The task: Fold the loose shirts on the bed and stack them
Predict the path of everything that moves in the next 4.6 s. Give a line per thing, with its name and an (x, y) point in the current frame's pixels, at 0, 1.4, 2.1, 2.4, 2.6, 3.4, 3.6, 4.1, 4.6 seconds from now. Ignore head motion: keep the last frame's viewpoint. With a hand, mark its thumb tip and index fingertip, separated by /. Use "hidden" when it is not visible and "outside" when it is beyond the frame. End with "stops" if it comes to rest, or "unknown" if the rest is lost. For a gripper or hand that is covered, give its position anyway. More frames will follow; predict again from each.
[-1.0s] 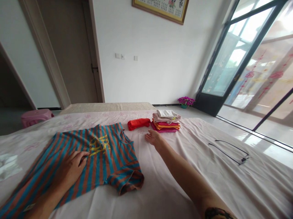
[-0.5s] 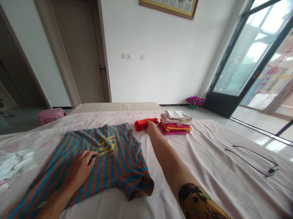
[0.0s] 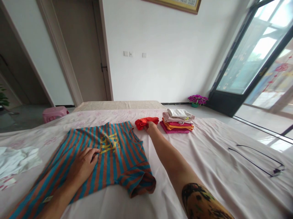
folded red garment: (146, 123) (184, 136) (187, 137) (184, 137) stops
teal and brown striped T-shirt: (101, 157) (101, 157) (101, 157) (101, 157) (100, 156) (119, 150) (119, 149) (121, 149) (121, 156)
left hand: (97, 155)/(99, 153) (96, 157)/(99, 153) (96, 156)/(99, 153) (110, 172)/(114, 161) (123, 201)/(130, 169) (146, 175)/(150, 171) (116, 165)/(119, 164) (81, 168)/(78, 170) unknown
right hand: (146, 119)/(148, 118) (181, 140)/(182, 138) (168, 140)/(165, 136) (137, 124)/(138, 125) (131, 125)/(133, 126) (150, 120)/(150, 118) (157, 130)/(156, 126) (161, 155)/(163, 156) (158, 161)/(157, 152)

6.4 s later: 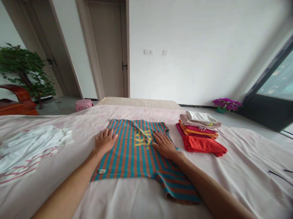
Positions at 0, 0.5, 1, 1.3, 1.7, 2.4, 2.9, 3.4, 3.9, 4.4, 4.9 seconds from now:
left hand: (117, 135)/(113, 130) (137, 130)/(134, 124) (109, 125)/(106, 123) (114, 128)/(114, 124) (107, 134)/(104, 136) (108, 130)/(109, 130) (137, 133)/(134, 127) (126, 132)/(122, 126) stops
right hand: (153, 144)/(153, 135) (153, 144)/(153, 135) (153, 144)/(153, 135) (153, 144)/(152, 135) (153, 143)/(152, 135) (153, 143)/(152, 135) (154, 144)/(153, 135) (160, 139)/(159, 134) (162, 121)/(165, 126) (159, 137)/(154, 138) (153, 127)/(153, 127)

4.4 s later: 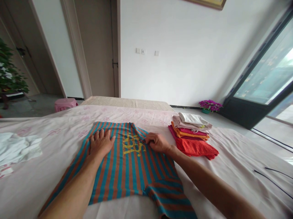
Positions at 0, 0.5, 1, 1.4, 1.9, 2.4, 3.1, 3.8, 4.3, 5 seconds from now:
left hand: (114, 137)/(109, 131) (114, 137)/(109, 131) (114, 137)/(109, 131) (114, 137)/(109, 131) (114, 136)/(109, 130) (112, 137)/(109, 131) (128, 143)/(133, 139) (128, 144)/(130, 136) (128, 144)/(131, 137) (127, 145)/(130, 139)
right hand: (152, 142)/(146, 143) (145, 130)/(145, 130) (148, 129)/(147, 130) (141, 138)/(142, 132) (155, 117)/(155, 112) (148, 137)/(148, 130) (140, 141)/(138, 132) (144, 142)/(136, 143) (144, 143)/(136, 142) (145, 143)/(137, 144)

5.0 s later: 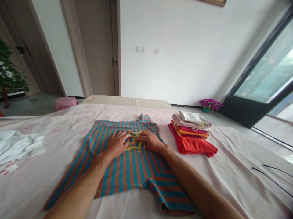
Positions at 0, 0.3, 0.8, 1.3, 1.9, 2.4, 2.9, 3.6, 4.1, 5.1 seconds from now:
left hand: (128, 142)/(131, 137) (128, 142)/(131, 138) (128, 142)/(131, 135) (128, 142)/(131, 135) (128, 142)/(131, 135) (128, 139)/(130, 137) (130, 137)/(128, 136) (124, 137)/(128, 136) (125, 137)/(129, 136) (132, 139)/(129, 131)

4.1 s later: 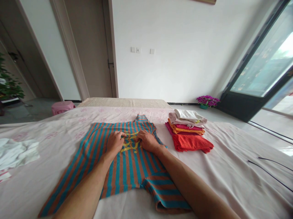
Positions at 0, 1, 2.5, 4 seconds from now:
left hand: (121, 139)/(126, 137) (128, 140)/(126, 132) (113, 140)/(110, 132) (110, 139)/(111, 132)
right hand: (142, 140)/(137, 142) (142, 140)/(137, 142) (143, 135)/(141, 131) (143, 134)/(141, 131)

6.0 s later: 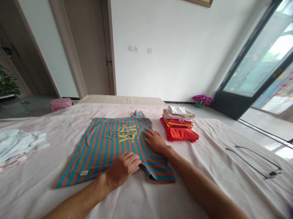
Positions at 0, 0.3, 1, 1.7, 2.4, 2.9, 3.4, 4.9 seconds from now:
teal and brown striped T-shirt: (117, 142) (117, 142) (117, 142) (117, 142) (117, 142) (116, 142) (117, 142) (117, 131)
left hand: (139, 165)/(142, 163) (140, 167)/(141, 169) (142, 172)/(143, 174) (144, 176)/(146, 177) (136, 157)/(136, 156) (132, 146)/(129, 146) (134, 149)/(134, 146) (88, 129)/(87, 129)
right hand: (146, 139)/(144, 132) (148, 138)/(145, 133) (149, 138)/(145, 134) (157, 134)/(152, 132) (143, 144)/(141, 145) (134, 162)/(135, 155) (149, 141)/(145, 141) (144, 117)/(143, 116)

